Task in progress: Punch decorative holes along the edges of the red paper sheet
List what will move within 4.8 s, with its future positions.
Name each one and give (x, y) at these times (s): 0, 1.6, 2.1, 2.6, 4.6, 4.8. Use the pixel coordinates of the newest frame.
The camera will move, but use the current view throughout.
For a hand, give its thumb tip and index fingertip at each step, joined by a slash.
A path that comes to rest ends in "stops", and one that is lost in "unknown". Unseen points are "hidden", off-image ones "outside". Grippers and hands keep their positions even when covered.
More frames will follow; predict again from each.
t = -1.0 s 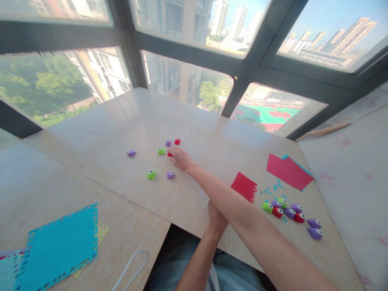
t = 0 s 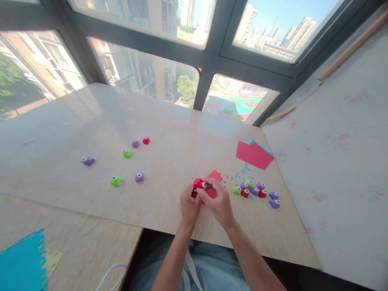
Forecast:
red paper sheet with punched edge: (213, 181) hidden hidden (213, 191) hidden (209, 188)
red craft punch: (199, 184) (144, 164) stops
purple craft punch: (139, 177) (139, 177) (138, 179) hidden (197, 195) (225, 195)
right hand: (200, 189)/(200, 181) (145, 165)/(142, 165) (134, 184)/(136, 180) (140, 191)/(134, 194) (198, 205)/(197, 190) (227, 203)/(226, 189)

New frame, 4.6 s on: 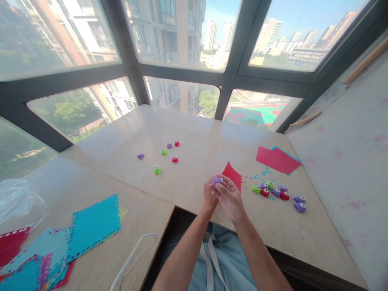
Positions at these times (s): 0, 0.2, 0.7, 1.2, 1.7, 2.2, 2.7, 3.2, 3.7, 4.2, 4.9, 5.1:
red paper sheet with punched edge: hidden (228, 181) (227, 178) (226, 175) stops
purple craft punch: (218, 181) (241, 184) (249, 196) (244, 193) (243, 191) stops
right hand: (218, 184)/(217, 176) (242, 187)/(242, 178) (253, 193)/(250, 188) (247, 191)/(242, 186) (247, 188)/(242, 184) stops

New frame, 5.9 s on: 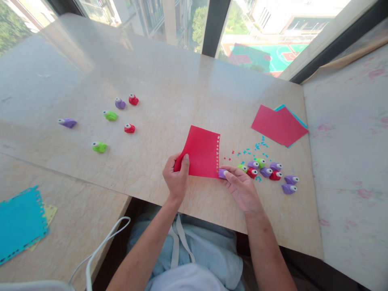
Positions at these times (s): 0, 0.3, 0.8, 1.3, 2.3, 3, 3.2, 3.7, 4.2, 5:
purple craft punch: (222, 174) (222, 175) (224, 175) (220, 176) (217, 177) (212, 176) (210, 177) (209, 176) (212, 175) (212, 179)
right hand: (226, 172)/(223, 167) (225, 174)/(223, 168) (228, 176)/(225, 167) (224, 176)/(221, 168) (219, 178)/(219, 168) (211, 177)/(213, 169) (207, 178)/(209, 170) (207, 177)/(207, 170) (211, 179)/(212, 170) (216, 183)/(212, 174)

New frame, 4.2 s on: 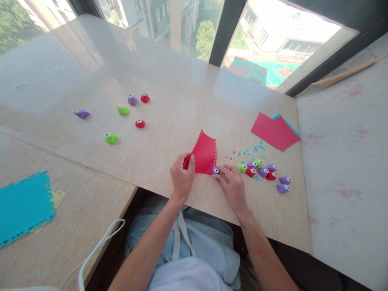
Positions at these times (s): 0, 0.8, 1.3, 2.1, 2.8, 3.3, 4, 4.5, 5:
right hand: (214, 174)/(215, 167) (218, 178)/(216, 169) (218, 173)/(215, 167) (218, 174)/(216, 166) (221, 168)/(222, 169) (218, 168)/(226, 173) stops

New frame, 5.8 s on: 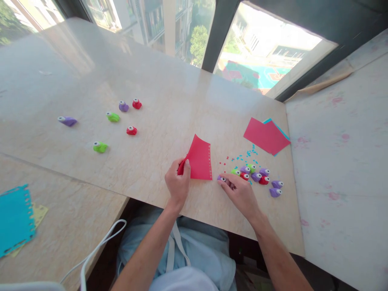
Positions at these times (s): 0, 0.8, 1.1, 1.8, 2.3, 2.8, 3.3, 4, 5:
red paper sheet with punched edge: (198, 159) (197, 157) (193, 155) (191, 153) (199, 172) (188, 178) (183, 175) (182, 176) (180, 178)
purple craft punch: (221, 179) (232, 173) stops
left hand: (187, 162)/(186, 161) (185, 160)/(183, 161) (180, 160)/(179, 162) (178, 163)/(175, 159) (173, 167)/(178, 162) (176, 160)/(173, 159) (168, 161)/(169, 162) stops
right hand: (221, 180)/(219, 177) (214, 182)/(212, 179) (211, 173)/(207, 175) (214, 160)/(208, 167) (220, 163)/(223, 174) (207, 166)/(208, 174) (211, 162)/(209, 165) (200, 159)/(200, 163) (142, 124)/(143, 126)

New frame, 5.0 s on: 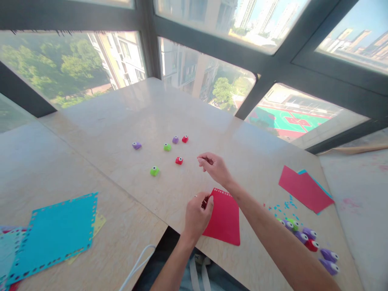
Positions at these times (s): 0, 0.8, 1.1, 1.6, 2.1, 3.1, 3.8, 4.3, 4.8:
red paper sheet with punched edge: (224, 217) (222, 223) (223, 222) (225, 220) (225, 217) (225, 210) stops
red craft punch: (179, 161) (180, 161) (182, 163) (184, 166) (199, 166) (246, 197) stops
right hand: (200, 160)/(197, 161) (181, 164)/(180, 162) (184, 166)/(184, 163) (190, 169)/(180, 166) (200, 169)/(198, 168) (246, 200)/(242, 196) stops

